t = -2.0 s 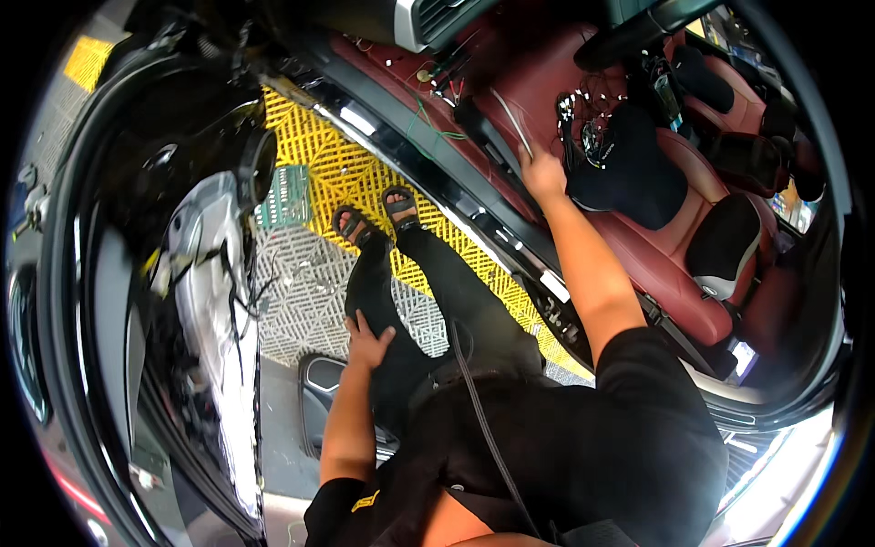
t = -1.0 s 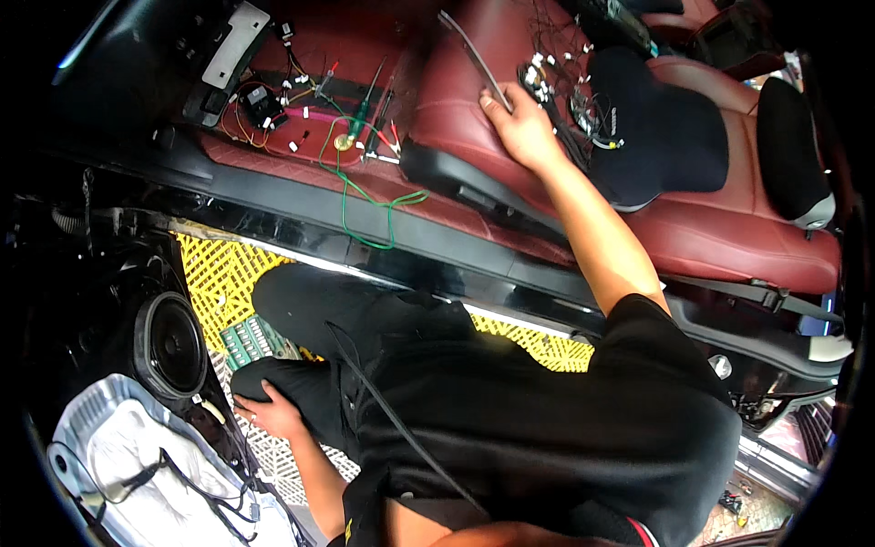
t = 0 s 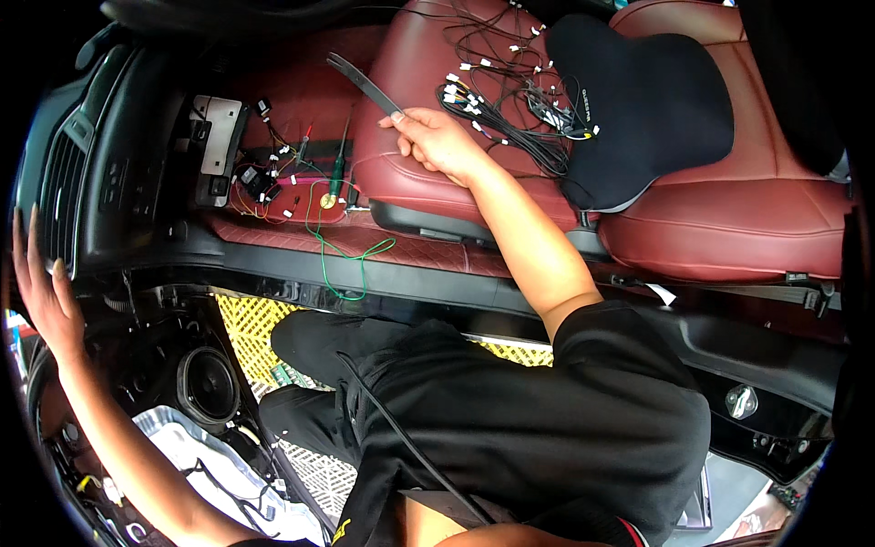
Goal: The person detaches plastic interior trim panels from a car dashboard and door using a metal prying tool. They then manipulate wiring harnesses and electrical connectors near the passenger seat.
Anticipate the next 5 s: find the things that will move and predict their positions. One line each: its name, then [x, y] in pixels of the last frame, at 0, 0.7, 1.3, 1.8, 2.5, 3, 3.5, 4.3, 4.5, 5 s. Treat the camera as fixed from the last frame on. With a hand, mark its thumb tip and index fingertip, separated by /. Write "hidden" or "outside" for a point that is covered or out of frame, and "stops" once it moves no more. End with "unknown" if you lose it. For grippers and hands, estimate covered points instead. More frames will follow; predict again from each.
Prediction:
metal forked pry tool: [383, 101] [395, 103] [401, 96] [300, 191] [174, 293] [183, 280] [306, 200] [305, 203] [306, 205] [300, 201]
right hand: [394, 116]/[382, 126] [410, 117]/[397, 126] [409, 105]/[399, 116] [315, 228]/[317, 228] [179, 306]/[188, 320] [185, 304]/[190, 305] [309, 221]/[324, 210] [314, 218]/[318, 205] stops

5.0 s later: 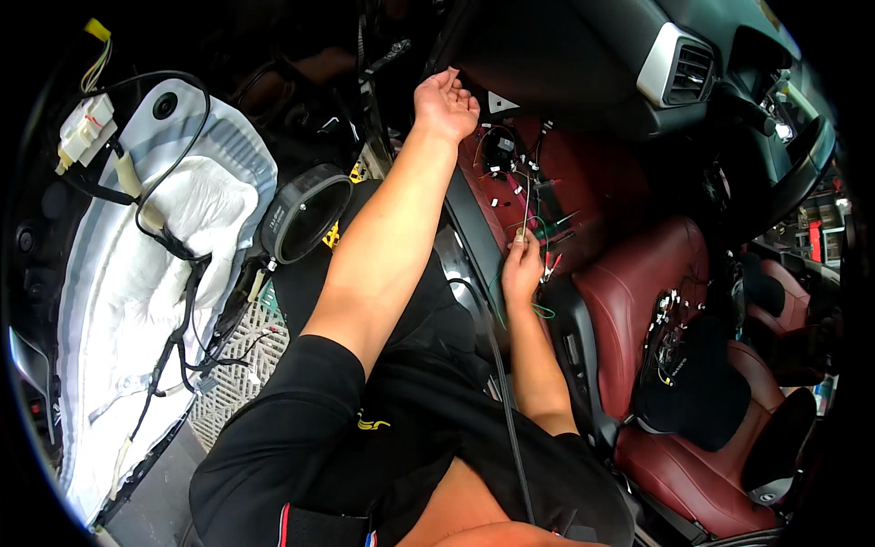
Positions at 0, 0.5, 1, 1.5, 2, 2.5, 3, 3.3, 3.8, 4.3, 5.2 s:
metal forked pry tool: [526, 219] [507, 186] [498, 154] [470, 123] [461, 121] [471, 164] [561, 240] [564, 253] [507, 240] [518, 122] [532, 100]
left hand: [445, 74]/[457, 69] [448, 72]/[456, 74] [453, 73]/[470, 68] [449, 71]/[468, 68] [445, 72]/[472, 67] [443, 98]/[459, 97] [530, 168]/[538, 166] [537, 104]/[546, 75] [538, 206]/[544, 196] [511, 130]/[524, 115] [539, 107]/[533, 103]
right hand: [520, 238]/[527, 230] [507, 212]/[497, 202] [501, 168]/[489, 159] [474, 121]/[458, 123] [461, 129]/[449, 133] [475, 184]/[465, 173] [530, 353]/[527, 296] [431, 374]/[452, 314] [386, 313]/[411, 294] [486, 231]/[493, 213] [501, 247]/[503, 241]

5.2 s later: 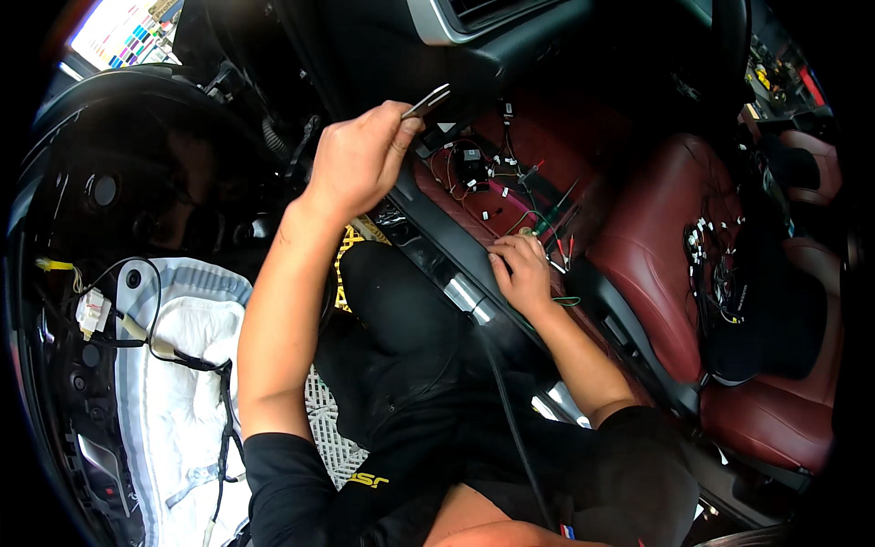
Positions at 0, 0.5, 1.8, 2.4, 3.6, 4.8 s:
metal forked pry tool: [407, 116] [409, 111] [433, 130] [434, 99] [479, 98] [468, 222]
left hand: [415, 120]/[414, 118] [416, 123]/[387, 133] [423, 154]/[424, 138] [405, 122]/[394, 115] [469, 146]/[461, 146] [479, 163]/[488, 148]
right hand: [495, 259]/[494, 252] [481, 271]/[482, 256] [485, 268]/[485, 253] [485, 268]/[485, 253] [488, 266]/[491, 248] [458, 247]/[431, 264]

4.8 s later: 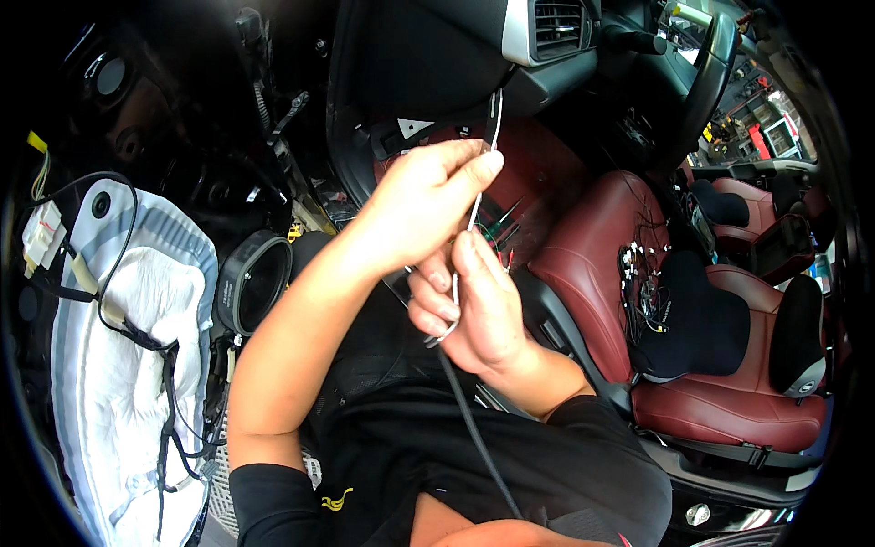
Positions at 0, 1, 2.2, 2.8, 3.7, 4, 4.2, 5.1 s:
metal forked pry tool: [476, 208] [552, 166] [549, 130] [531, 148] [524, 131] [522, 150] [519, 157] [463, 175]
left hand: [494, 160]/[489, 151] [431, 121]/[433, 100] [419, 95]/[478, 98] [420, 101]/[467, 100] [447, 105]/[457, 106] [443, 118]/[468, 115] [427, 117]/[457, 111] [441, 88]/[486, 97]
right hand: [473, 226]/[443, 240] [565, 180]/[532, 208] [557, 147]/[567, 153] [535, 165]/[544, 179] [527, 147]/[545, 150] [527, 166]/[534, 176] [527, 181]/[530, 186] [464, 200]/[466, 204]

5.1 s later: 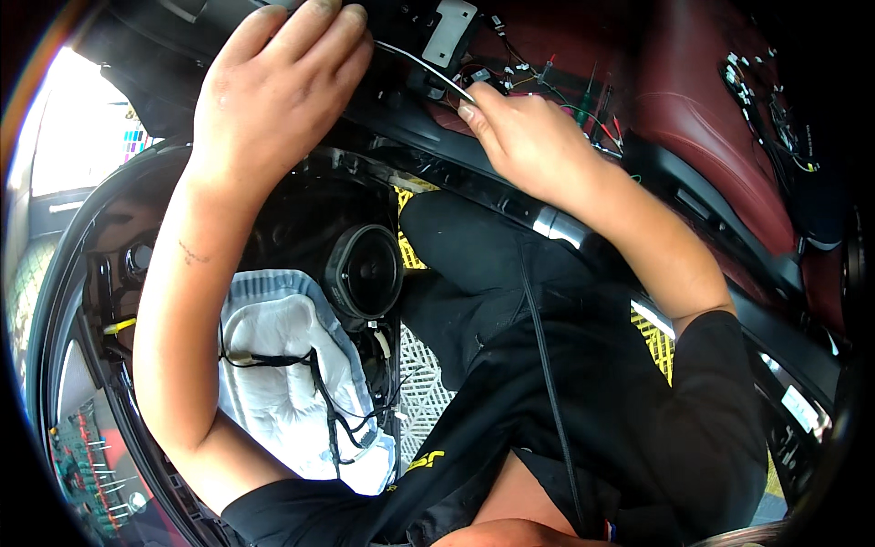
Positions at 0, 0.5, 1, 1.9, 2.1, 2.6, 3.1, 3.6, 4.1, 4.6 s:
metal forked pry tool: [454, 86] [453, 44] [403, 71] [415, 71] [396, 80] [387, 92] [381, 98] [396, 87] [413, 76] [411, 83]
black plastic dashboard end trim panel: hidden hidden hidden hidden hidden [287, 38] [286, 38] [278, 44] [259, 43] [264, 55]
left hand: [323, 58]/[366, 23] [325, 53]/[366, 21] [326, 52]/[364, 19] [331, 62]/[349, 35] [345, 55]/[342, 39] [347, 54]/[339, 41] [345, 58]/[338, 52] [334, 65]/[348, 43] [283, 57]/[259, 23] [272, 62]/[246, 32]
right hand: [470, 110]/[484, 109] [457, 72]/[471, 63] [390, 82]/[414, 100] [415, 85]/[442, 96] [393, 92]/[416, 104] [384, 99]/[406, 114] [386, 107]/[400, 120] [394, 97]/[417, 109] [408, 87]/[430, 99] [409, 96]/[433, 107]

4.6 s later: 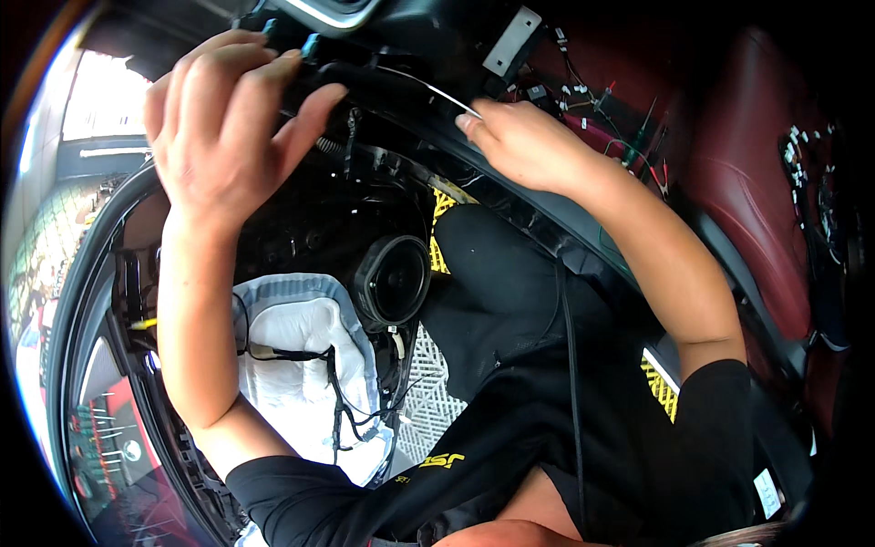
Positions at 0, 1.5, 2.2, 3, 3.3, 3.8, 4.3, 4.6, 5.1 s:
metal forked pry tool: [465, 108] [594, 215] [601, 122] [628, 126] [598, 103] [579, 129] [526, 151] [496, 174] [445, 181]
black plastic dashboard end trim panel: [308, 71] [324, 86] [349, 83] stops
left hand: [315, 85]/[285, 53] [328, 68]/[286, 52] [501, 113]/[449, 74] [481, 105]/[426, 52] [498, 111]/[449, 70] [525, 120]/[518, 94] [489, 113]/[522, 104] [448, 100]/[490, 91] [443, 145]/[426, 110]
right hand: [461, 124]/[484, 134] [590, 230]/[593, 224] [610, 176]/[608, 120] [630, 168]/[629, 118] [607, 144]/[602, 90] [584, 172]/[588, 143] [531, 185]/[525, 146] [487, 207]/[479, 144] [461, 258]/[446, 167]

